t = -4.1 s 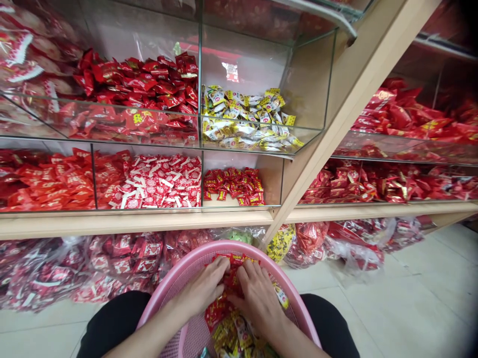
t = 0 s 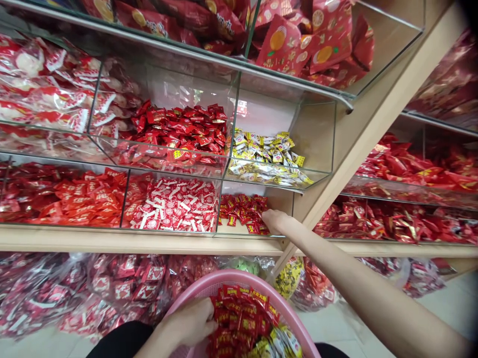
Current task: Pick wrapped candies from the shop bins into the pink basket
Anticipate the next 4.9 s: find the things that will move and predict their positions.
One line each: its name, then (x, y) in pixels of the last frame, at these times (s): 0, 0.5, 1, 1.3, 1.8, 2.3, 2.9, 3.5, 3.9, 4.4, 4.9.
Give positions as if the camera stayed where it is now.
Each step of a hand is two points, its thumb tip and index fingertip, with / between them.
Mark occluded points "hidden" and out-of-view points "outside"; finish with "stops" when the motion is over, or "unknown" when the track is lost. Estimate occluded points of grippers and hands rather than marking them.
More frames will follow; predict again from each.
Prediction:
right hand: (273, 230)/(265, 228) (263, 228)/(257, 226) (256, 234)/(251, 229) (260, 226)/(259, 222) (260, 223)/(254, 221) (256, 229)/(253, 227) (252, 231)/(251, 225) (251, 234)/(251, 231) (250, 235)/(251, 231) (262, 230)/(267, 230) (266, 235)/(269, 235)

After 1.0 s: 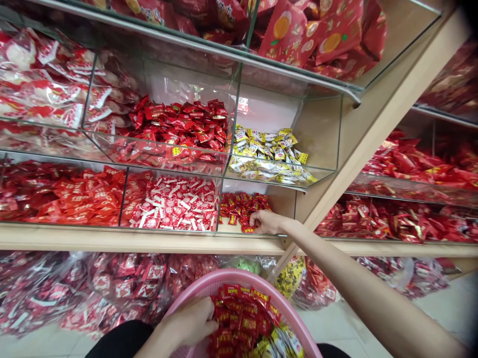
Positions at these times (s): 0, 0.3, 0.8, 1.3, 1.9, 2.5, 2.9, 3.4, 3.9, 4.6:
handful of red wrapped candies: (255, 224) (261, 218) (258, 220) (257, 222) (254, 222) (252, 222) (251, 222) (263, 218) stops
right hand: (257, 233)/(252, 228) (261, 225)/(260, 220) (261, 222)/(255, 220) (257, 228)/(254, 226) (253, 230)/(252, 224) (252, 233)/(252, 230) (251, 234)/(252, 230) (264, 229)/(269, 229) (267, 235)/(270, 234) (263, 233)/(261, 226)

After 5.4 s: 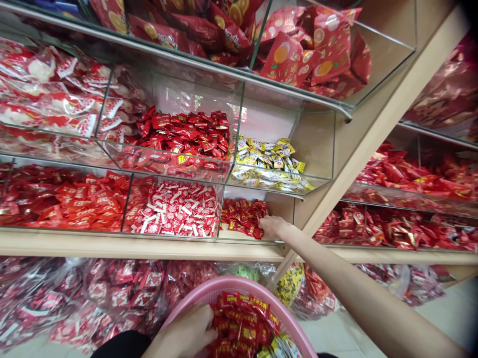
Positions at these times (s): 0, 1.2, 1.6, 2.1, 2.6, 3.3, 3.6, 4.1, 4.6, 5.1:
handful of red wrapped candies: (260, 226) (251, 304) (246, 306) (263, 307) (259, 312) (274, 321) (277, 330) (277, 325) (267, 313) hidden
right hand: (263, 238)/(262, 234) (255, 317)/(254, 305) (247, 320)/(248, 307) (268, 318)/(261, 298) (264, 325)/(259, 309) (278, 338)/(274, 315) (284, 354)/(275, 318) (279, 337)/(281, 324) (267, 310)/(274, 306) (266, 243)/(271, 247)

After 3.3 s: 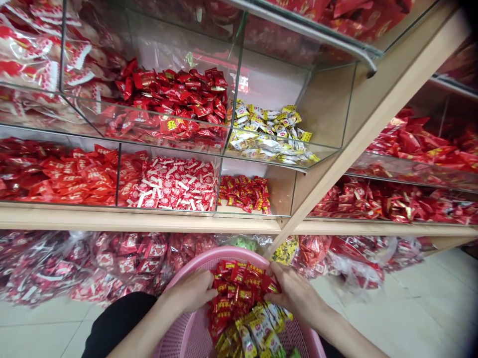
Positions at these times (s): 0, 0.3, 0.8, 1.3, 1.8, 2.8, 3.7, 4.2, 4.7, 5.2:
right hand: (271, 296)/(269, 278) (276, 308)/(269, 281) (273, 295)/(275, 285) (262, 274)/(269, 271) (264, 216)/(269, 220) (257, 198)/(260, 192) (254, 194)/(250, 191) (266, 198)/(259, 191) (260, 195)/(255, 186) (256, 204)/(251, 189)

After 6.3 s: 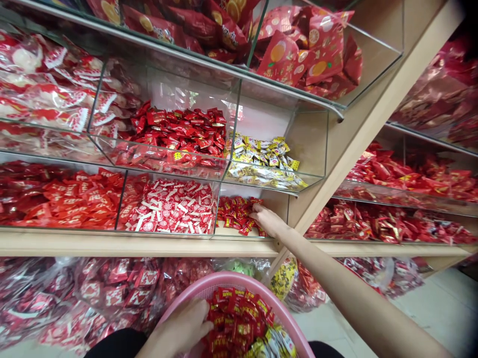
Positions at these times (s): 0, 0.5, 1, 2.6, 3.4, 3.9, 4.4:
handful of red wrapped candies: (255, 216) (252, 218) (255, 217) (259, 222) (248, 225) (248, 224) (268, 233)
right hand: (255, 218)/(253, 221) (257, 224)/(251, 223) (256, 224)/(254, 221) (258, 235)/(260, 230) (247, 237)/(248, 230) (245, 236)/(249, 231) (264, 245)/(269, 246)

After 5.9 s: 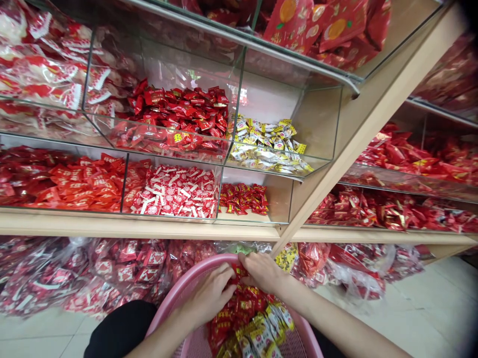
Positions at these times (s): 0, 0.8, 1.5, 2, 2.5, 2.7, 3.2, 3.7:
left hand: (233, 285)/(235, 288) (234, 286)/(238, 280) (233, 285)/(238, 280) (233, 286)/(238, 279) (232, 286)/(238, 278) (232, 286)/(238, 278) (231, 283)/(235, 283) (230, 284)/(235, 284)
right hand: (245, 280)/(242, 263) (251, 278)/(250, 261) (252, 272)/(244, 262) (257, 274)/(244, 256) (256, 271)/(250, 270) (260, 269)/(254, 268) (263, 281)/(260, 283) (269, 283)/(260, 285)

